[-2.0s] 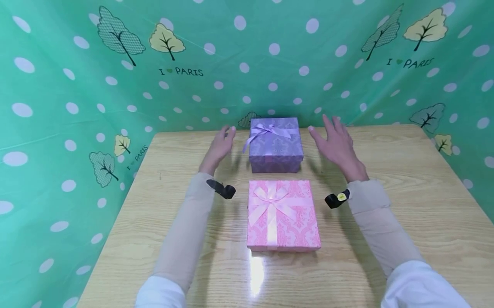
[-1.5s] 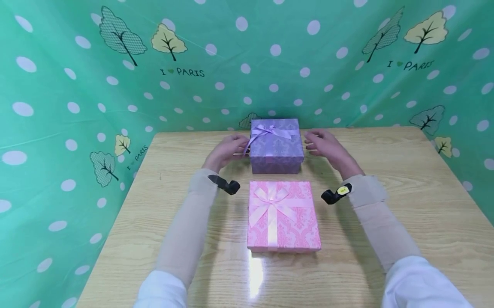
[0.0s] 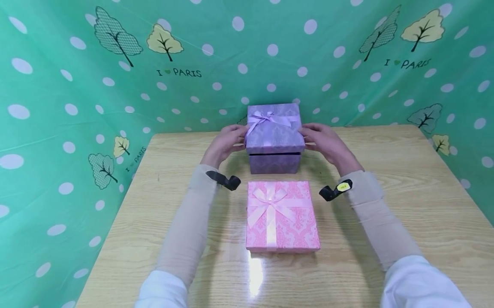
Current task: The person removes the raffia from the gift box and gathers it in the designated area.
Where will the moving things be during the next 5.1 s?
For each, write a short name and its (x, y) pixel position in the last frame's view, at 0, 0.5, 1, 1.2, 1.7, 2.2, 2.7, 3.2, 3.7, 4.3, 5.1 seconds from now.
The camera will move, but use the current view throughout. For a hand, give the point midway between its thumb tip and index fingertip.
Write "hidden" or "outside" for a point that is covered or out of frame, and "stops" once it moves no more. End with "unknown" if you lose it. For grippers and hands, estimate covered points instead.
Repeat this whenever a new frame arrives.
purple gift box lid with bow: (275, 127) (273, 117) (260, 106) (253, 118) (237, 128) (216, 136) (199, 146) (197, 155) (198, 159) stops
left hand: (247, 128) (242, 117) (229, 112) (219, 108) (202, 120) (184, 131) (171, 146) (168, 154) (170, 159) (166, 150) (223, 132)
right hand: (299, 127) (298, 115) (293, 107) (287, 108) (266, 121) (242, 129) (222, 140) (215, 151) (215, 156) (214, 143) (254, 119)

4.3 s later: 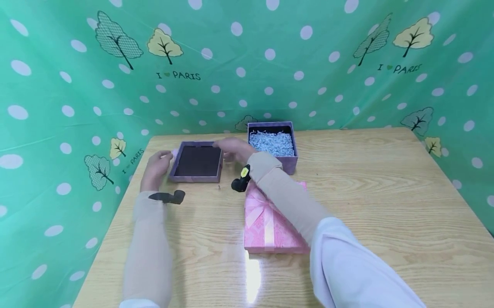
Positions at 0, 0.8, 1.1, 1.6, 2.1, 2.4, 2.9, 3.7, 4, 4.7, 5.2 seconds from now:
clump of light blue raffia: (272, 144) (272, 144) (272, 144) (272, 144) (259, 145) (259, 145) (269, 141) (282, 118) (303, 116) (343, 135) (348, 148)
left hand: (164, 152) (221, 134) (239, 138) (246, 143) stops
right hand: (213, 145) (252, 121) (260, 124) (259, 135) (259, 145) (260, 147) (264, 132) (286, 101) (310, 98) (350, 121) (352, 134)

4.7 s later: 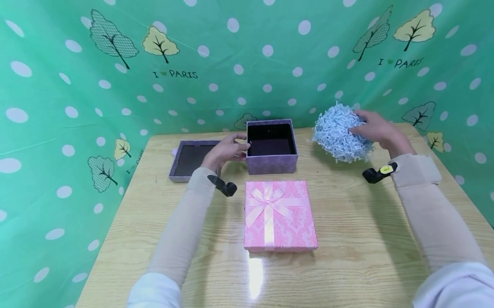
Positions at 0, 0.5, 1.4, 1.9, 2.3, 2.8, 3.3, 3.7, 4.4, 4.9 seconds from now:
clump of light blue raffia: (343, 133) (348, 145) (350, 150) stops
left hand: (245, 142) (245, 142) (245, 143) (239, 146) (243, 166) (246, 186) (248, 192) stops
right hand: (351, 117) (353, 131) (352, 136) (346, 130) (328, 149) (310, 180) (303, 197) (303, 196) (303, 195) (305, 192)

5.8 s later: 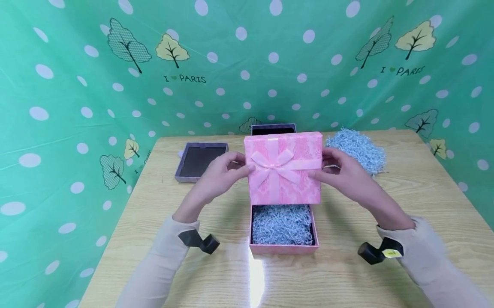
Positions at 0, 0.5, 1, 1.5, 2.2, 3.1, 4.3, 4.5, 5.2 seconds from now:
pink gift box lid with bow: (284, 169) (278, 148) (268, 142) (251, 148) (218, 164) (193, 189) (183, 211) stops
left hand: (249, 166) (242, 150) (229, 142) (212, 144) (184, 162) (161, 188) (157, 206) (158, 207) (157, 192)
right hand: (310, 162) (305, 149) (304, 138) (284, 137) (247, 153) (218, 179) (201, 208) (199, 210) (204, 189)

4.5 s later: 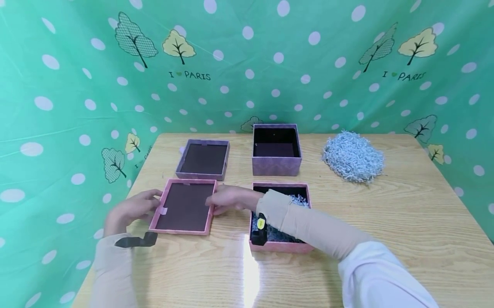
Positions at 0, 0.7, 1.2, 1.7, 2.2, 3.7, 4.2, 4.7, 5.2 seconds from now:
clump of light blue raffia: (279, 226) (279, 226) (279, 226) (279, 226) (279, 226) (277, 222) (284, 214) (306, 193) (344, 188)
left hand: (159, 202) (158, 187) (204, 167) (241, 177) (253, 188) stops
right hand: (200, 206) (206, 185) (229, 173) (259, 176) (272, 193) (267, 222) (274, 209) (300, 185) (344, 179)

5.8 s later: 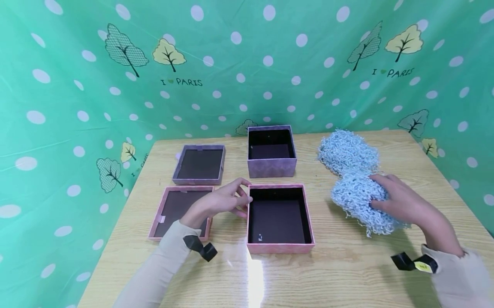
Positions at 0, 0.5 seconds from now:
clump of light blue raffia: (367, 204) (373, 211)
right hand: (369, 191) (374, 201)

